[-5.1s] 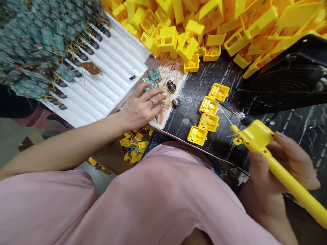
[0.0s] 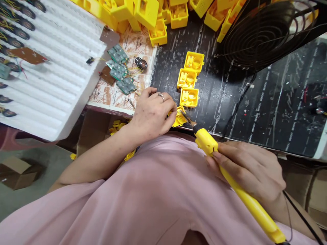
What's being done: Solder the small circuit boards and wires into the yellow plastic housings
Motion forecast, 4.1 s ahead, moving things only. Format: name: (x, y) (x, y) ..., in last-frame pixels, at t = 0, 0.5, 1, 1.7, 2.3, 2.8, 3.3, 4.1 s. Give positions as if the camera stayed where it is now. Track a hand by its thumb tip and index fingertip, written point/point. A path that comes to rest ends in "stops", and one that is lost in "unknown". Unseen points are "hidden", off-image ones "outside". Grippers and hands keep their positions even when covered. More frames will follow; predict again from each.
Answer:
yellow soldering iron: hidden (221, 161) (258, 133) (222, 90) (214, 89) (227, 99) (227, 107) (228, 117)
yellow plastic housing: (189, 97) (189, 97) (189, 97) (189, 97) (189, 98) (176, 94) stops
left hand: (173, 108)/(173, 111) (173, 109)/(173, 113) (173, 108)/(171, 112) (135, 94)/(136, 97) (136, 91)/(138, 97) (157, 86)/(158, 93) (166, 87)/(166, 93) (165, 88)/(165, 94)

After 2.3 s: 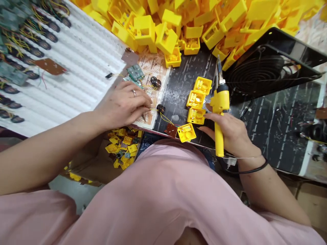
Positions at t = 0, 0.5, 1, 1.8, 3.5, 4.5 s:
yellow soldering iron: (220, 110) (234, 126) (234, 131) (233, 139) (232, 144) (234, 110)
yellow plastic housing: (196, 116) (187, 112) stops
left hand: (150, 105)/(149, 110) (170, 103)/(168, 108) (176, 103)/(174, 108) (176, 105)/(174, 109) (176, 112)/(173, 119) (182, 107)/(179, 108)
right hand: (200, 126)/(201, 118) (208, 131)/(207, 125) unknown

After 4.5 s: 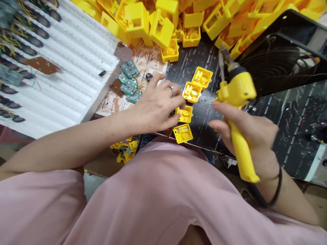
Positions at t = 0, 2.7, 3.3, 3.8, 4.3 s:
yellow soldering iron: (234, 112) (233, 131) (238, 129) (242, 131) (241, 122)
yellow plastic housing: (185, 114) (183, 120) stops
yellow plastic housing: (192, 92) (185, 104) stops
left hand: (179, 107)/(176, 108) (176, 94)/(175, 95) (164, 92)/(166, 99) (167, 98)/(162, 105) (160, 88)/(175, 81)
right hand: (209, 125)/(210, 107) (216, 131)/(221, 124) (226, 127)/(242, 110) (227, 127)/(246, 109) (221, 135)/(229, 103)

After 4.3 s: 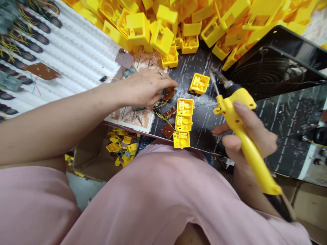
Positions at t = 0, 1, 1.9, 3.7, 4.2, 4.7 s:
yellow soldering iron: (239, 126) (180, 98) (201, 97) (223, 137) (223, 135) (247, 112)
left hand: (160, 92)/(174, 86) (166, 96)/(170, 96) (173, 103)/(178, 104) (173, 106)/(169, 110) (173, 106)/(171, 109) (174, 107)/(172, 111)
right hand: (221, 139)/(228, 108) (172, 109)/(160, 105) (184, 105)/(189, 93) (206, 135)/(215, 137) (210, 137)/(219, 144) (214, 116)/(219, 89)

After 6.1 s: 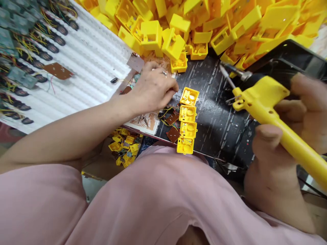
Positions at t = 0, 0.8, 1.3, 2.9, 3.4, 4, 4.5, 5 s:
yellow soldering iron: (268, 116) (227, 124) (231, 126) (228, 128) (239, 125) (250, 135) (259, 152) (244, 149)
yellow plastic housing: (185, 146) (185, 146) (185, 146) (185, 146) (185, 146) (185, 146) (185, 146) (151, 161)
yellow plastic housing: (188, 129) (188, 129) (188, 129) (188, 129) (188, 129) (188, 129) (195, 129) hidden
small circuit board with wires: (173, 135) (173, 135) (173, 135) (173, 135) (173, 135) (173, 135) (180, 130) hidden
left hand: (171, 86)/(173, 92) (182, 89)/(182, 92) (183, 90)/(183, 92) (181, 94)/(179, 99) (185, 95)/(182, 97) (144, 91)/(146, 90) (171, 123)/(179, 114) (115, 145)/(129, 143)
right hand: (254, 133)/(303, 80) (208, 120)/(218, 123) (212, 122)/(225, 128) (211, 129)/(224, 130) (222, 124)/(235, 110) (232, 132)/(249, 121) (239, 141)/(262, 136) (228, 144)/(241, 138)

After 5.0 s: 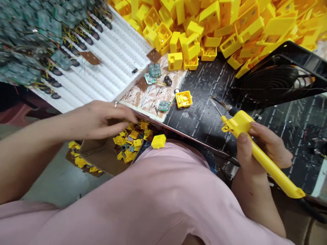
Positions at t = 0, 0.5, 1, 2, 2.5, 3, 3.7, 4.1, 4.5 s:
yellow soldering iron: (248, 137) (254, 142) (257, 129) (217, 108) (230, 124) (213, 118) (209, 119) (217, 118) (222, 114)
yellow plastic housing: (183, 99) (164, 122) hidden hidden hidden hidden hidden hidden hidden
small circuit board with wires: (163, 106) (175, 112) hidden hidden hidden hidden hidden hidden hidden
yellow plastic housing: hidden hidden hidden (202, 110) (211, 127) (206, 128) hidden hidden hidden
yellow plastic housing: hidden hidden hidden (206, 68) (195, 116) (196, 120) (196, 119) (203, 120) (207, 120)
yellow plastic housing: hidden hidden hidden hidden hidden (185, 105) (181, 106) (184, 107) (192, 107)
yellow plastic housing: hidden hidden hidden (184, 89) (172, 118) (162, 124) (162, 124) (166, 115) (171, 105)
yellow plastic housing: hidden hidden hidden hidden (185, 87) (172, 70) stops
left hand: (127, 123)/(140, 124) (166, 124)/(177, 125) (178, 81)/(182, 75) (199, 74)/(207, 65) (192, 106)/(198, 96) (179, 112)/(186, 109) (178, 96)/(181, 94) (178, 113)/(179, 98) (176, 86)/(181, 81)
right hand: (232, 133)/(245, 126) (242, 140)/(264, 129) (233, 129)/(263, 117) (198, 117)/(204, 108) (198, 138)/(210, 120) (194, 131)/(198, 117) (192, 128)/(196, 116) (197, 127)/(199, 115) (195, 126)/(206, 113)

